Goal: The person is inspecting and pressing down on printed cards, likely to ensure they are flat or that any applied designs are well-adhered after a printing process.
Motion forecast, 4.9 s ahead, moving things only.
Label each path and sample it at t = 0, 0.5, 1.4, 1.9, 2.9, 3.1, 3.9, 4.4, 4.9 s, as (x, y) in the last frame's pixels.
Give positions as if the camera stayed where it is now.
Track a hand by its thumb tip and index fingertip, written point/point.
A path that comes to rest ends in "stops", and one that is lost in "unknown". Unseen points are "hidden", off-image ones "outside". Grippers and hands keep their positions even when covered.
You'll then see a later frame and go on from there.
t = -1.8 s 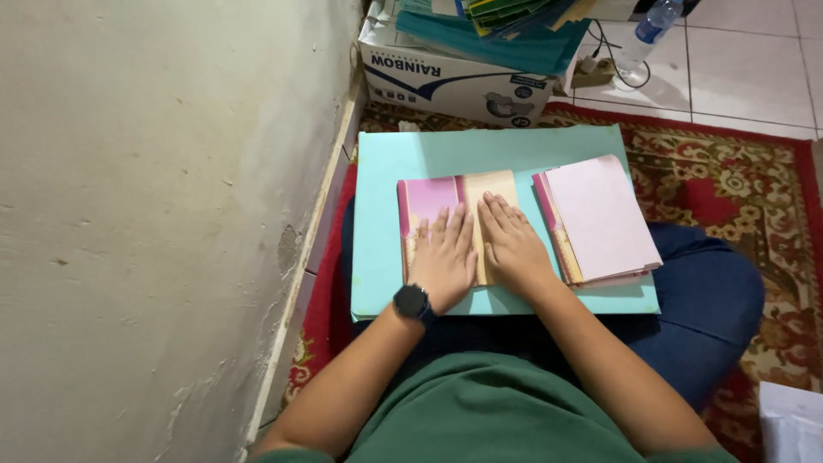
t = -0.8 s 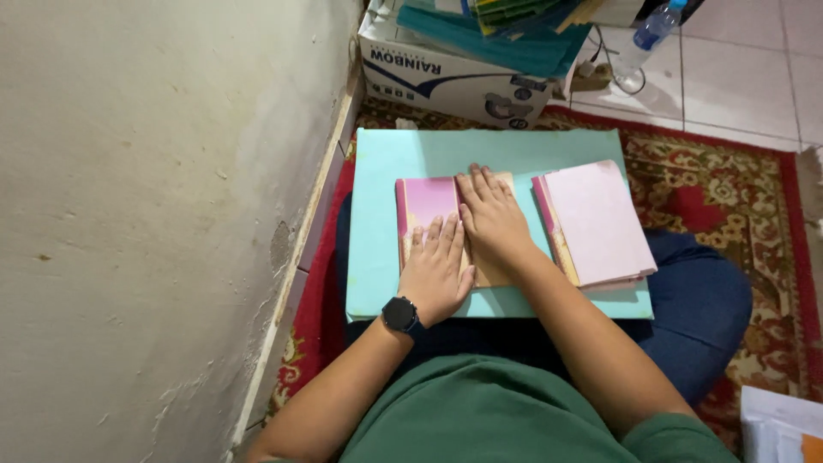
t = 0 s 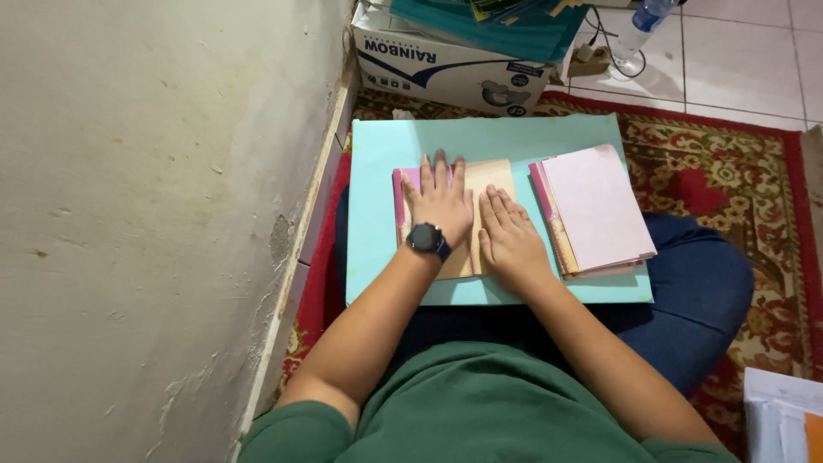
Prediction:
left hand: (468, 191)/(459, 160) (466, 236)/(457, 197) (456, 244)/(451, 201) (455, 244)/(449, 202) (474, 216)/(462, 182) (479, 249)/(473, 208) (477, 250)/(469, 211) (470, 198)/(457, 165) (458, 237)/(453, 199)
right hand: (481, 231)/(480, 194) (476, 217)/(479, 181) (455, 215)/(450, 177) (454, 227)/(451, 188) (484, 208)/(485, 174) (484, 209)/(486, 174) (487, 206)/(488, 172) (486, 210)/(489, 175) (462, 207)/(456, 173)

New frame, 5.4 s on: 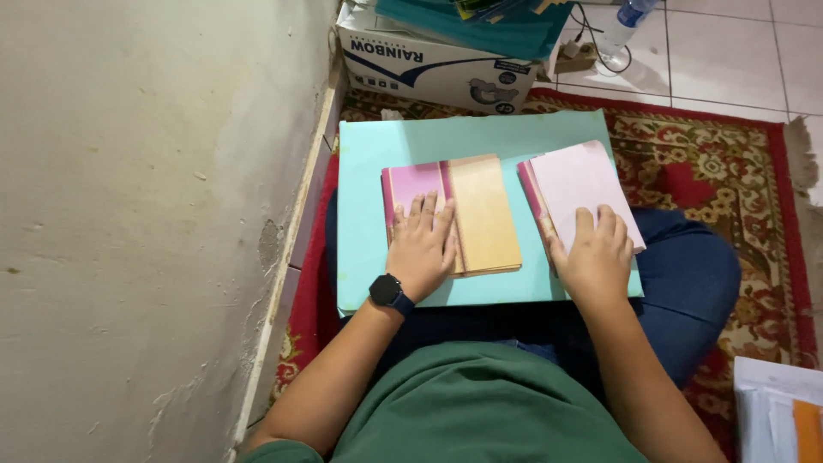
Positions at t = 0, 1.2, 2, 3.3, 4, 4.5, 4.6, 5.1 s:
pink and gold printed card: (584, 199) (472, 202) (453, 218) stops
left hand: (450, 237)/(451, 200) (387, 217)/(384, 188) (429, 239)/(411, 201) (459, 222)/(449, 189) (458, 202)/(447, 169) (437, 230)/(430, 195) stops
right hand: (554, 240)/(580, 214) (526, 214)/(527, 198) (497, 233)/(511, 197) (475, 225)/(469, 182) (477, 224)/(471, 182) (465, 219)/(465, 182) (453, 234)/(445, 197) (445, 208)/(443, 170)

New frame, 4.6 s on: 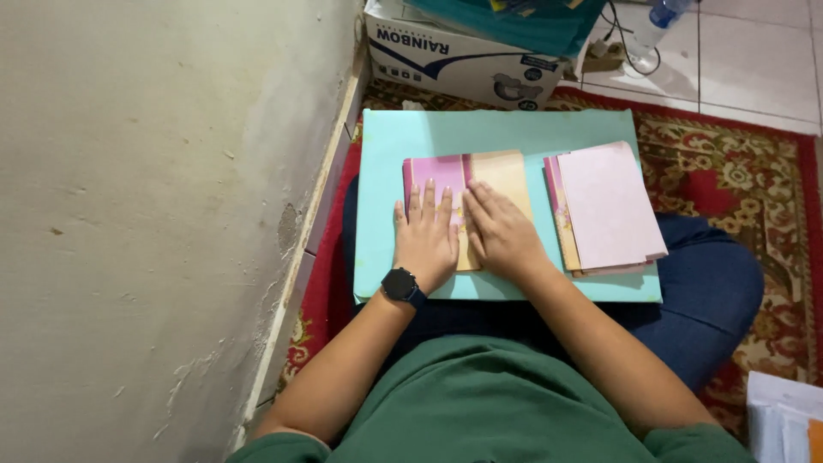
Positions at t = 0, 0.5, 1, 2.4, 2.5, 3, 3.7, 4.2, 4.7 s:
left hand: (455, 226)/(449, 190) (455, 228)/(450, 192) (455, 228)/(449, 192) (455, 226)/(449, 190) (455, 226)/(449, 190) (455, 227)/(450, 189) (455, 227)/(450, 190) (461, 228)/(453, 191) (483, 226)/(478, 188)
right hand: (470, 229)/(464, 192) (463, 203)/(464, 165) (459, 200)/(460, 161) (461, 205)/(460, 165) (464, 214)/(463, 174) (461, 204)/(467, 165) (472, 199)/(477, 161) (492, 201)/(500, 168) (492, 202)/(500, 169)

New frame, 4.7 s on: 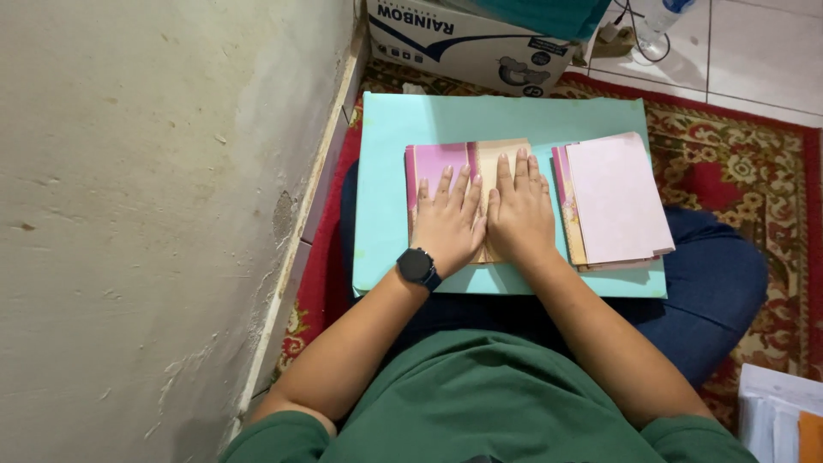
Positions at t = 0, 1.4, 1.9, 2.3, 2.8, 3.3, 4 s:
left hand: (484, 218)/(480, 178) (486, 240)/(482, 199) (487, 189)/(485, 150) (476, 208)/(471, 173) (486, 211)/(485, 175) (484, 238)/(484, 196) (487, 224)/(492, 184)

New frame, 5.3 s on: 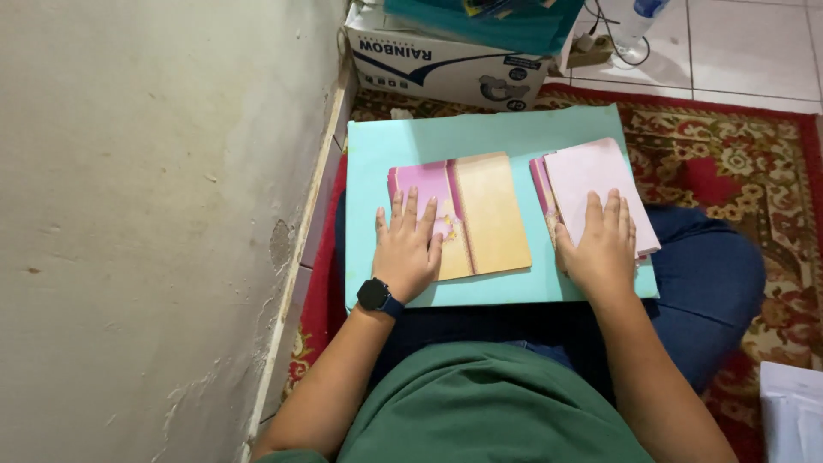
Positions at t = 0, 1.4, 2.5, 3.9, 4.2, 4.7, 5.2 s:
pink and gold printed card: (598, 201) (460, 217) stops
left hand: (439, 235)/(434, 200) (425, 232)/(417, 202) (448, 236)/(420, 203) (462, 203)/(455, 171) (461, 232)/(463, 202) (455, 247)/(451, 211) (450, 250)/(446, 213)
right hand: (557, 228)/(592, 197) (519, 224)/(522, 195) (466, 235)/(453, 197) (482, 239)/(484, 201) (481, 237)/(483, 199) (458, 206)/(449, 168) (467, 249)/(461, 209)

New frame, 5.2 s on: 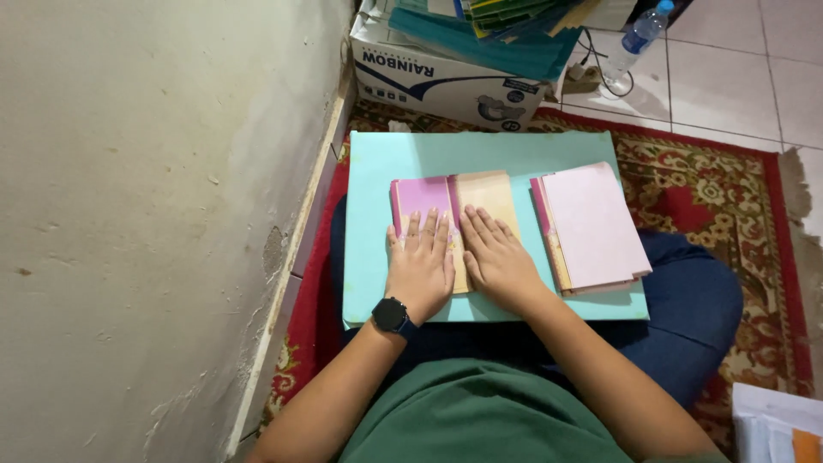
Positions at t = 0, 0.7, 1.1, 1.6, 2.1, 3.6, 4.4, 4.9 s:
pink and gold printed card: (594, 225) (594, 225) (594, 225) (594, 225) (594, 225) (594, 225) (593, 220) (492, 206)
left hand: (449, 256)/(446, 219) (471, 198)/(461, 165) (464, 256)/(463, 214) (460, 264)/(461, 225) (472, 211)/(460, 178) (474, 255)/(480, 218) (477, 254)/(481, 217) (420, 224)/(411, 185)
right hand: (465, 256)/(461, 216) (483, 245)/(493, 207) (483, 243)/(492, 205) (463, 217)/(460, 178) (481, 241)/(483, 201) (501, 248)/(501, 218) (600, 228)/(605, 229) (550, 215)/(561, 186)

